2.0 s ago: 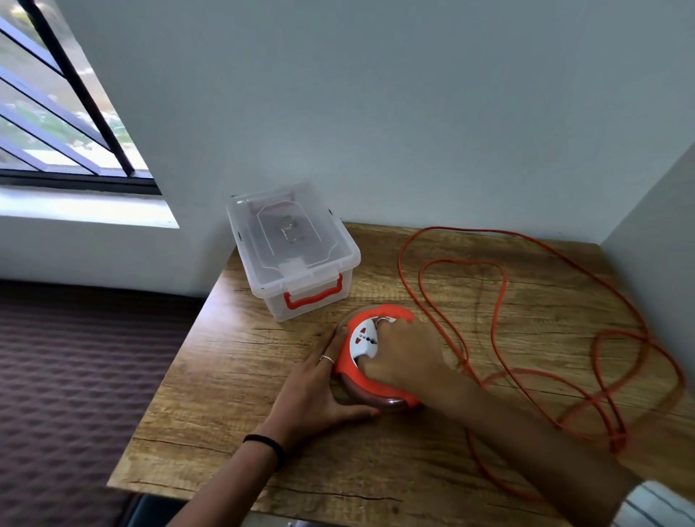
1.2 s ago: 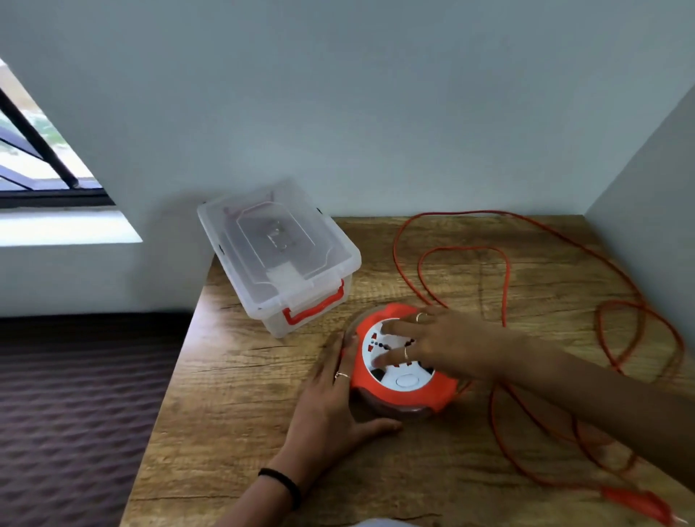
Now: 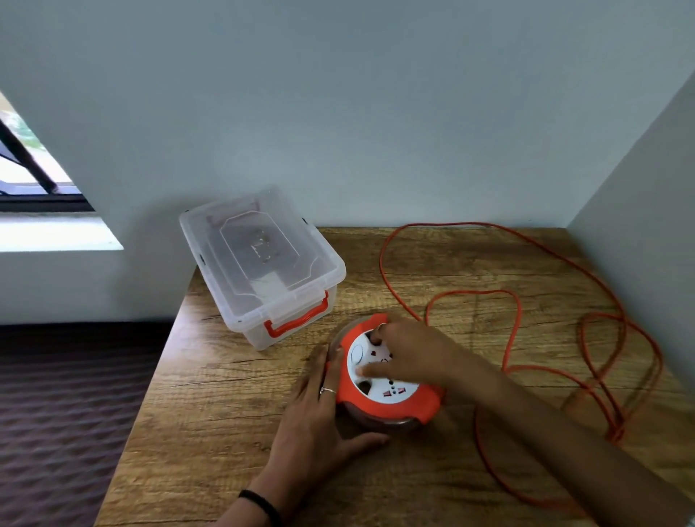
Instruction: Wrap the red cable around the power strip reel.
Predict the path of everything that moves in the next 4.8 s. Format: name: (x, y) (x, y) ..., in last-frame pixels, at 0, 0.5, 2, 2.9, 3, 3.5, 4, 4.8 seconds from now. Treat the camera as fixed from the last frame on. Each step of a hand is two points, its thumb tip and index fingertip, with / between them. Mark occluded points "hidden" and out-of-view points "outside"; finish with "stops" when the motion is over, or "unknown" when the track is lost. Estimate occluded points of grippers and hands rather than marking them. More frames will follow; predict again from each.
red power cable: (543, 367) (536, 347) (553, 356) (525, 362) (522, 361) (523, 374) (524, 359) (532, 363)
right hand: (357, 371)/(371, 345) (411, 357)/(356, 361) (399, 343)/(381, 321) (405, 361)/(361, 358) (404, 363)/(362, 356) (403, 376)/(371, 351) (356, 367)/(383, 320) (408, 362)/(367, 355)

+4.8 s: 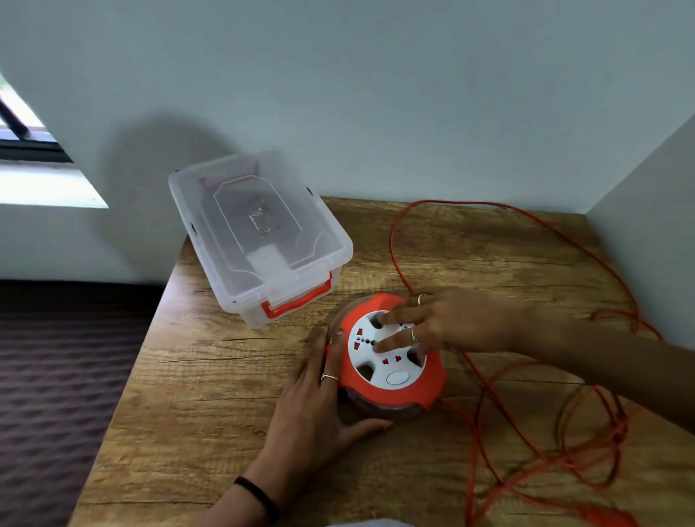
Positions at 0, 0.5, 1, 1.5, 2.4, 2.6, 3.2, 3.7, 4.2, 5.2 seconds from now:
orange and white power strip reel: (388, 354) (390, 356) (392, 359) (387, 355) (397, 361) (395, 359) (394, 358) (399, 362) stops
red power cable: (548, 364) (531, 354) (542, 358) (559, 369) (560, 350) (551, 360) (560, 362) (547, 364) (552, 369) (575, 379)
left hand: (391, 422)/(334, 319) (395, 420)/(339, 335) (396, 425)/(345, 335) (391, 424)/(333, 321) (399, 427)/(347, 334) (400, 427)/(348, 332) (399, 427)/(344, 324) (403, 431)/(349, 332) (402, 430)/(348, 331) (403, 425)/(350, 330)
right hand: (412, 351)/(370, 342) (405, 366)/(371, 335) (362, 368)/(398, 343) (374, 343)/(393, 351) (395, 389)/(388, 333) (364, 367)/(386, 321) (429, 370)/(393, 346) (415, 377)/(400, 324) (364, 362)/(399, 364) (411, 367)/(381, 313)

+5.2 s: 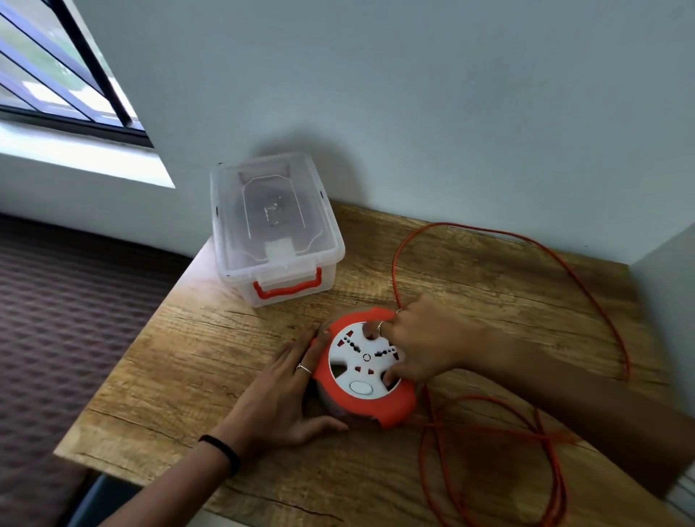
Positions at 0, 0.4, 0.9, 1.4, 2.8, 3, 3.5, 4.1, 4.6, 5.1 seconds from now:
red power cable: (534, 424) (536, 429) (541, 380) (520, 391) (472, 420) (491, 395) (477, 387) (445, 395) (491, 373) (473, 378)
left hand: (351, 421)/(327, 324) (352, 425)/(326, 323) (350, 433)/(332, 331) (348, 427)/(327, 324) (339, 414)/(318, 316) (341, 414)/(321, 318) (342, 413)/(325, 318) (342, 414)/(316, 317) (344, 413)/(323, 319) (343, 412)/(322, 318)
right hand: (374, 371)/(361, 316) (372, 372)/(356, 316) (349, 386)/(383, 373) (347, 354)/(371, 373) (363, 370)/(334, 330) (339, 359)/(352, 320) (337, 336)/(359, 319) (379, 360)/(331, 335) (355, 365)/(336, 322) (335, 345)/(348, 322)

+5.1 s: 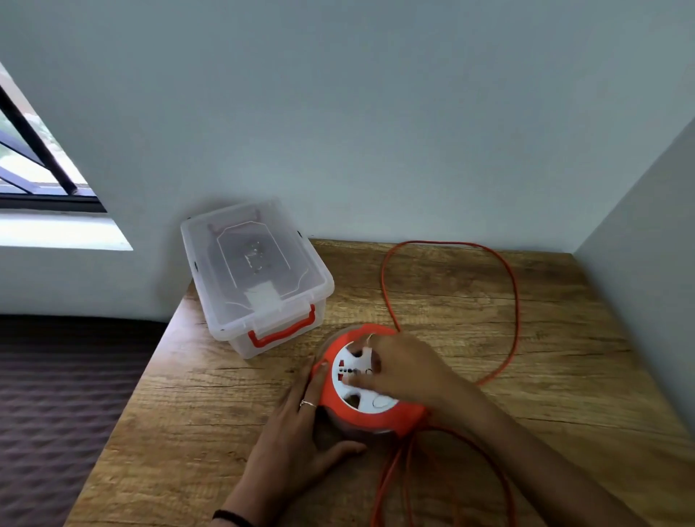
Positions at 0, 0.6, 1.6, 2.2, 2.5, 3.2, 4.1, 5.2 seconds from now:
orange and white power strip reel: (370, 381) (366, 377) (363, 350) (362, 350) (354, 361) (343, 368) (356, 376) (367, 377)
red power cable: (481, 381) (482, 385) (478, 383) (481, 407) (523, 358) (520, 337) (513, 330) (500, 354)
left hand: (366, 446)/(324, 354) (408, 449)/(411, 352) (383, 391)/(372, 325) (385, 387)/(374, 328) (378, 410)/(381, 330) (354, 431)/(336, 333) (350, 433)/(318, 337) (385, 442)/(324, 349)
right hand: (343, 379)/(350, 353) (430, 430)/(422, 379) (443, 433)/(409, 389) (458, 461)/(448, 454) (520, 390)/(513, 386) (454, 348)/(446, 348) (370, 374)/(330, 362) (349, 360)/(363, 336)

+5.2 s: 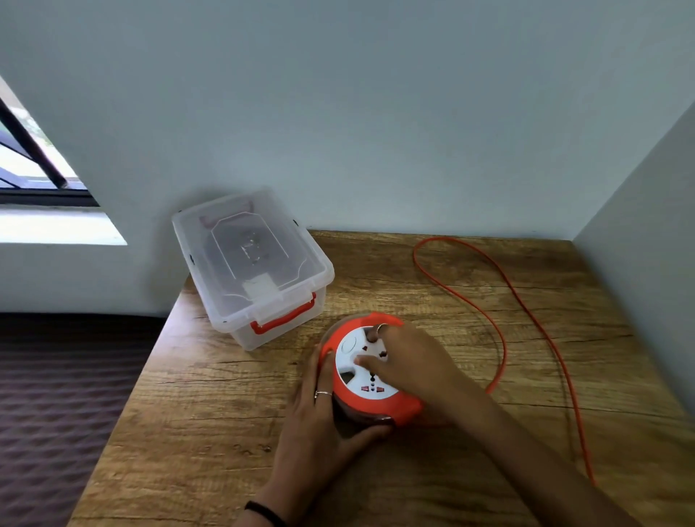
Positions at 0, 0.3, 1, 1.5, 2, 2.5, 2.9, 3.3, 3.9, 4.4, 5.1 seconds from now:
orange and white power strip reel: (371, 367) (372, 367) (377, 365) (383, 368) (384, 370) (385, 369) (385, 368) (388, 373) (387, 372) (388, 374) (386, 368)
red power cable: (504, 342) (501, 338) (486, 323) (512, 282) (523, 295) (517, 283) (514, 279) (534, 298) (449, 431) (470, 470) (461, 473)
left hand: (391, 432)/(328, 341) (390, 431)/(329, 339) (393, 427)/(330, 338) (394, 430)/(338, 343) (399, 433)/(340, 339) (398, 435)/(337, 341) (398, 436)/(340, 341) (402, 441)/(342, 345) (403, 441)/(345, 341) (399, 440)/(343, 343) (400, 434)/(341, 338)
right hand: (352, 352)/(366, 327) (389, 372)/(351, 353) (384, 387)/(354, 352) (357, 355)/(385, 317) (385, 382)/(364, 365) (398, 377)/(357, 362) (388, 378)/(353, 355) (362, 382)/(372, 359) (400, 358)/(390, 342) (417, 360)/(364, 369) (397, 381)/(358, 359)

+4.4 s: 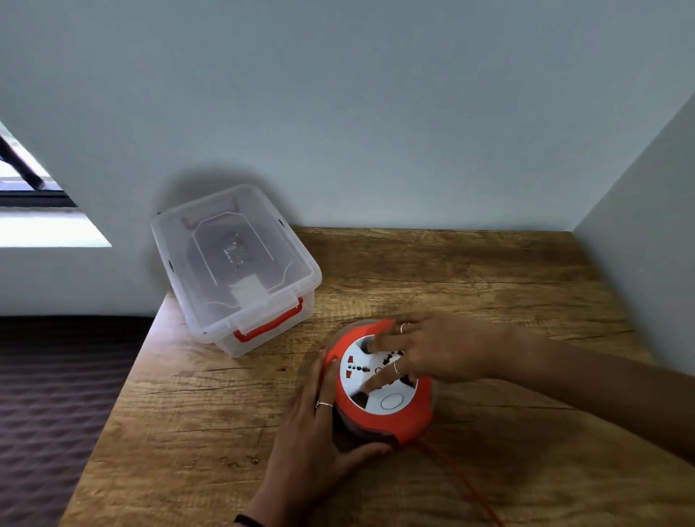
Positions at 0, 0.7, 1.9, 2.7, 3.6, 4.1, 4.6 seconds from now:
orange and white power strip reel: (379, 380) (376, 373) (385, 369) (379, 356) (383, 343) (380, 339) (378, 338)
red power cable: (464, 481) (454, 483) (477, 489) (448, 474) (489, 517) (566, 411) (685, 247)
left hand: (389, 451)/(331, 349) (390, 444)/(329, 344) (358, 329)/(356, 348) (342, 301)/(344, 332) (346, 305)/(341, 333) (344, 300)/(344, 330) (343, 305)/(341, 338)
right hand: (409, 365)/(353, 376) (389, 387)/(348, 364) (404, 395)/(363, 356) (379, 389)/(365, 338) (432, 385)/(450, 361) unknown

